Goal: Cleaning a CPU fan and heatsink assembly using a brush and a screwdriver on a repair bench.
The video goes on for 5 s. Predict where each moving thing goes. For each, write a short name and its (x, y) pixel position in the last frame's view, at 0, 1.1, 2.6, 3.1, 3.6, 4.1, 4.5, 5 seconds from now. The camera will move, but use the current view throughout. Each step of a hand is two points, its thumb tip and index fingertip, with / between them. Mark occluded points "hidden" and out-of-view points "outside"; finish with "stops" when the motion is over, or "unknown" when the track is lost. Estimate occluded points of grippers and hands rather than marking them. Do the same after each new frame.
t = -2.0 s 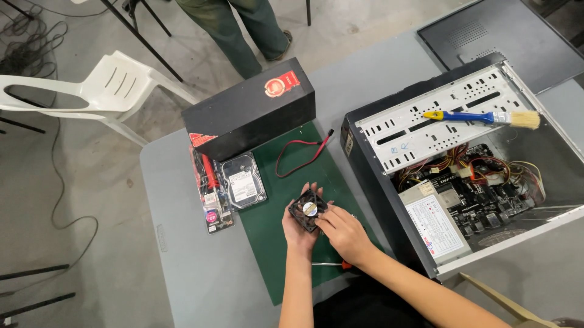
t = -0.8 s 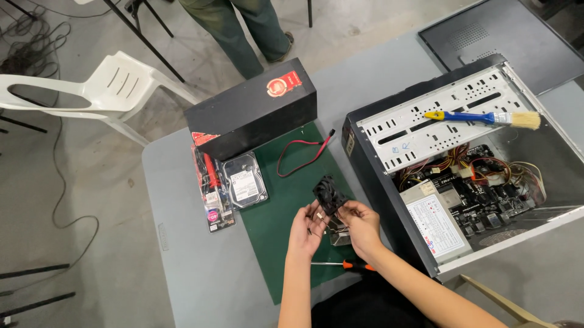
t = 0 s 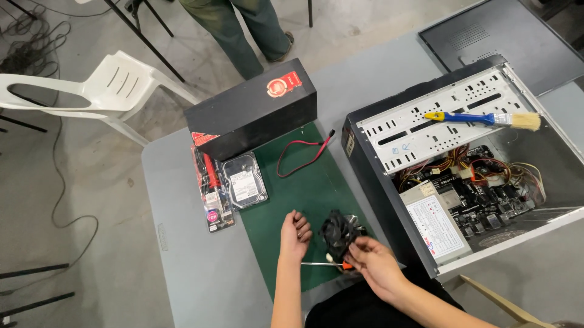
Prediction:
black CPU fan: (337, 233) (346, 235) (342, 239) (358, 272) (391, 256) (360, 266) (350, 269) (351, 275)
blue and yellow paintbrush: (483, 118) (483, 118) (483, 118) (483, 118) (476, 120) (531, 167) (398, 279) (414, 257)
left hand: (293, 211)/(294, 221) (295, 200)/(291, 194) (285, 212)/(286, 200) (331, 249)/(368, 240) (355, 238)/(381, 227) (327, 244)/(356, 233) (327, 249)/(356, 244) (324, 251)/(353, 243)
right hand: (355, 249)/(354, 243) (365, 251)/(362, 246) (361, 257)/(360, 250) (387, 275)/(387, 274) (483, 139)/(492, 106) (466, 174)/(481, 169) (358, 309)/(368, 305) (371, 260)/(366, 253)

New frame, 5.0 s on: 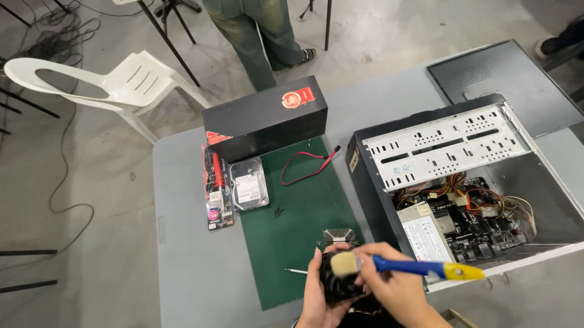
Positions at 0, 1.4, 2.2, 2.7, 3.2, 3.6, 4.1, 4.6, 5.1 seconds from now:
black CPU fan: (340, 276) (338, 277) (338, 270) (336, 268) (337, 273) (341, 275) (331, 268) stops
blue and yellow paintbrush: (401, 266) (412, 293) (423, 300) (386, 314) (419, 284) (428, 294) (416, 300) (422, 290) (411, 281)
left hand: (317, 251)/(346, 246) (315, 253)/(344, 247) (319, 253)/(344, 239) (314, 257)/(337, 239) (317, 265)/(340, 243) (322, 272)/(340, 246) (309, 262)/(334, 239) (313, 272)/(337, 244) (307, 271)/(328, 245)
right hand: (361, 263)/(357, 256) (363, 270)/(367, 279) (374, 280)/(377, 287) (350, 298)/(355, 301) (372, 264)/(370, 266) (380, 263)/(384, 273) (366, 283)/(368, 286) (376, 264)/(380, 276) (363, 278)/(367, 287)

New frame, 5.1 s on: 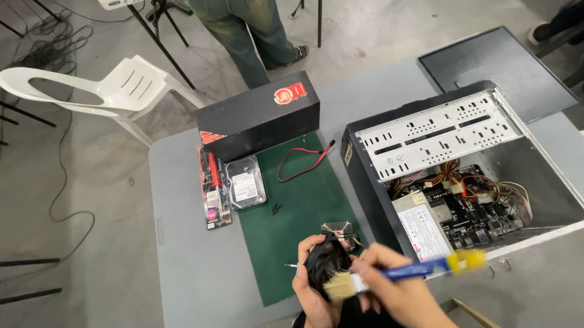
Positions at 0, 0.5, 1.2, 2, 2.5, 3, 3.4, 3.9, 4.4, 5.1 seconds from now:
black CPU fan: (328, 266) (326, 264) (323, 267) (327, 261) (321, 260) (319, 259) (315, 261) (323, 262) stops
blue and yellow paintbrush: (406, 272) (391, 291) (392, 289) (389, 284) (388, 299) (386, 278) (394, 273) (398, 281) (396, 285) (393, 296)
left hand: (302, 266)/(322, 239) (299, 258)/(326, 238) (294, 259)/(321, 237) (302, 252)/(328, 233) (294, 253)/(320, 232) (295, 252)/(319, 231) (284, 251)/(312, 230) (299, 254)/(324, 234) (299, 255)/(328, 234) (296, 257)/(327, 239)
right hand: (357, 270)/(362, 279) (346, 286)/(358, 291) (355, 262)/(357, 265) (348, 264)/(350, 260) (348, 285)/(348, 278) (349, 253)/(350, 251) (349, 272)/(352, 279) (346, 270)/(348, 272) (345, 272)/(346, 275) (339, 295)/(346, 296)

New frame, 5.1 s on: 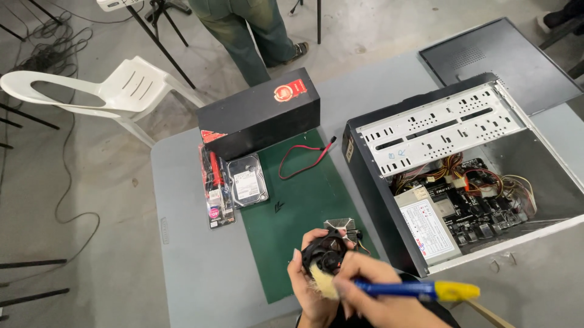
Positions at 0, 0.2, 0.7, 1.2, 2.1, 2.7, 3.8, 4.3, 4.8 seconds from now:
black CPU fan: (326, 260) (328, 264) (326, 264) (325, 262) (344, 256) (344, 273) (339, 268) (337, 267) (321, 266)
blue and yellow paintbrush: (392, 289) (400, 282) (392, 304) (395, 272) (394, 263) (390, 258) (403, 296) (410, 286) (400, 295)
left hand: (297, 253)/(326, 235) (302, 255)/(328, 233) (299, 260)/(323, 238) (298, 261)/(322, 239) (324, 253)/(326, 244) (321, 255)/(342, 233) (318, 260)/(335, 234) (315, 263)/(336, 234) (298, 258)/(316, 231)
right hand: (339, 289)/(346, 290) (354, 254)/(359, 259) (342, 290)/(342, 290) (348, 281)/(351, 288) (357, 252)/(351, 247) (363, 241)/(355, 220) (361, 274)/(368, 275) (354, 275)/(365, 281) (356, 296)/(361, 293)

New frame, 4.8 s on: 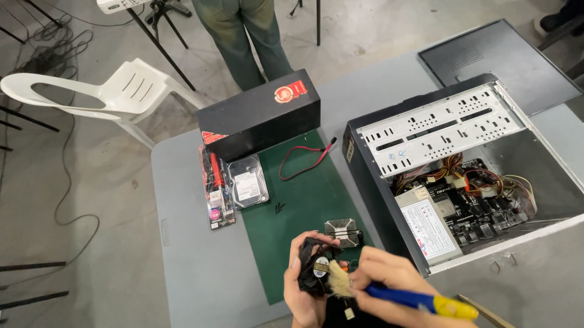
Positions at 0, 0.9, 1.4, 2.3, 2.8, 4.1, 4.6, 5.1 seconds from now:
black CPU fan: (320, 267) (317, 270) (331, 273) (335, 275) (332, 274) (344, 275) (341, 276) (328, 275)
blue and yellow paintbrush: (400, 296) (397, 304) (408, 291) (410, 309) (415, 278) (394, 318) (401, 314) (430, 292)
left hand: (298, 259)/(315, 232) (296, 270)/(307, 239) (306, 271)/(324, 239) (313, 270)/(338, 243) (318, 279)/(327, 244) (322, 265)/(352, 242) (322, 257)/(354, 243) (302, 270)/(323, 242)
right hand: (355, 297)/(361, 293) (345, 295)/(357, 298) (355, 285)/(371, 291) (360, 296)/(373, 297) (363, 272)/(373, 274) (358, 311)/(359, 310) (377, 316)/(373, 310) (374, 275)/(382, 279)

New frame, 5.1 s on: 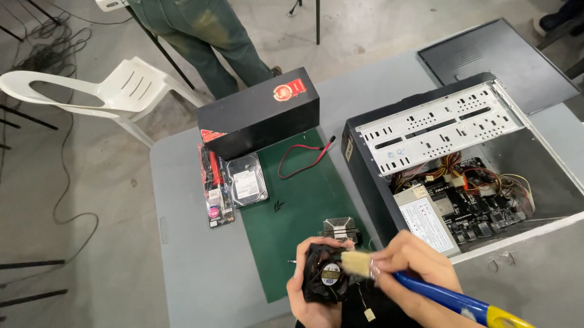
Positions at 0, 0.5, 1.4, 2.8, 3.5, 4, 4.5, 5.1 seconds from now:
black CPU fan: (328, 274) (322, 283) (337, 277) (340, 273) (324, 264) (317, 269) (329, 271) (333, 273)
blue and yellow paintbrush: (431, 292) (422, 313) (410, 310) (413, 315) (405, 308) (406, 302) (391, 313) (388, 317)
left hand: (303, 269)/(324, 242) (297, 291)/(307, 254) (311, 277)/(338, 246) (318, 268)/(341, 241) (298, 254)/(318, 228) (296, 269)/(311, 236) (314, 273)/(321, 234) (309, 268)/(337, 240)
right hand: (375, 275)/(383, 278) (364, 309)/(376, 311) (356, 292)/(371, 295) (377, 314)/(380, 312) (366, 299)/(368, 296) (369, 281)/(367, 275) (359, 291)/(357, 287) (370, 304)/(366, 298)

